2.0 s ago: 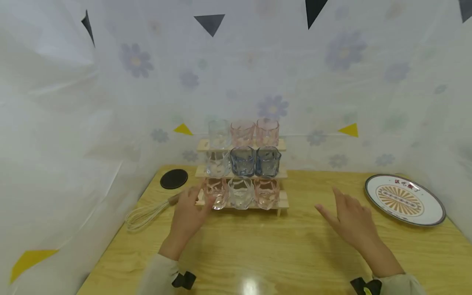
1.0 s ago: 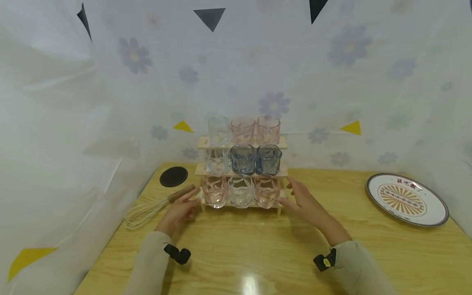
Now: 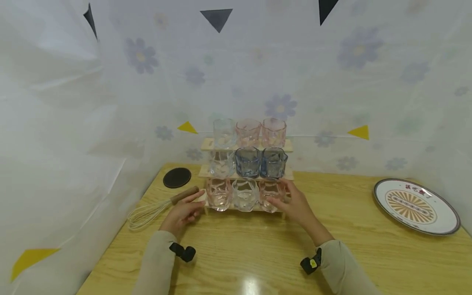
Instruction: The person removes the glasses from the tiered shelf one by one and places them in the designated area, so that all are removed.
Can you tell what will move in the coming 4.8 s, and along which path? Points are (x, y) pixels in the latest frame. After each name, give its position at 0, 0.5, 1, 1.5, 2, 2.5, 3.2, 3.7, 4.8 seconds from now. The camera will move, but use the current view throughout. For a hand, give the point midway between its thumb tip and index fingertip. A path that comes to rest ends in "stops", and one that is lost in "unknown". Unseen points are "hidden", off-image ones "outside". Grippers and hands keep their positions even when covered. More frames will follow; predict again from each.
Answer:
pink glass tumbler: (271, 196) (272, 196) (283, 197) (304, 193) (311, 178) (306, 173) stops
right hand: (274, 189) (274, 190) (287, 190) (309, 187) (317, 173) (313, 168) (307, 168) (308, 167) (319, 171)

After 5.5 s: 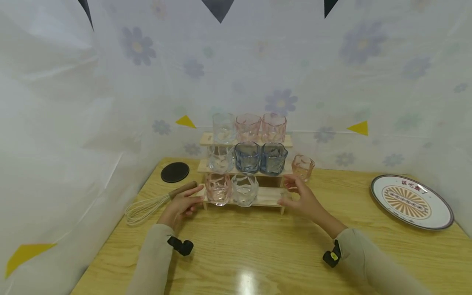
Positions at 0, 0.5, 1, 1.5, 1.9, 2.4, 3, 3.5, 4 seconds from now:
clear glass tumbler: (245, 190) (245, 190) (245, 190) (244, 190) (245, 190) (249, 192) (267, 199) (297, 200) (326, 194)
right hand: (283, 187) (260, 188) (252, 183) (247, 182) (247, 182) (250, 186) (270, 193) (303, 193) (333, 185)

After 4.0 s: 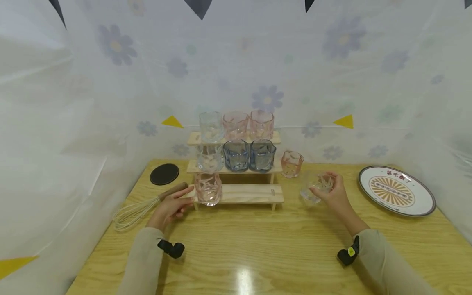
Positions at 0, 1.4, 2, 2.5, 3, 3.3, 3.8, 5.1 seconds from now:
clear glass tumbler: (315, 188) (314, 166) stops
right hand: (321, 179) (318, 160) (318, 158) unknown

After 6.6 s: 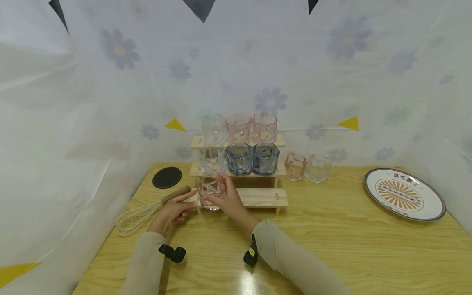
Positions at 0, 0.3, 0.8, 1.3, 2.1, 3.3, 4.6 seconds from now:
pink glass tumbler: (212, 193) (212, 193) (215, 195) (231, 199) (283, 201) (353, 180) (341, 170)
right hand: (214, 183) (214, 184) (216, 185) (233, 191) (286, 194) (358, 172) (350, 160)

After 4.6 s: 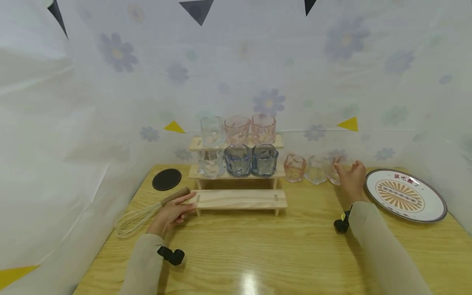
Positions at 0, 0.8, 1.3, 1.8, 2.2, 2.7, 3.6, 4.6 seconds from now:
right hand: (350, 161) (351, 161) (354, 148) (312, 156) (286, 163) (274, 155) (265, 150) (273, 156)

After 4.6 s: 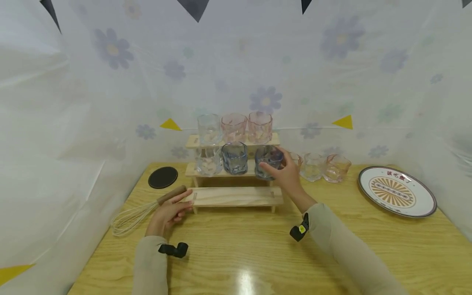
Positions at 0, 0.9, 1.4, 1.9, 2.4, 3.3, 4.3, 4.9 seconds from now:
dark blue glass tumbler: (269, 162) (302, 172) (299, 181) (297, 183) (295, 184) stops
right hand: (270, 154) (305, 164) (302, 173) (299, 175) (296, 176) (296, 176) (299, 160) (260, 157)

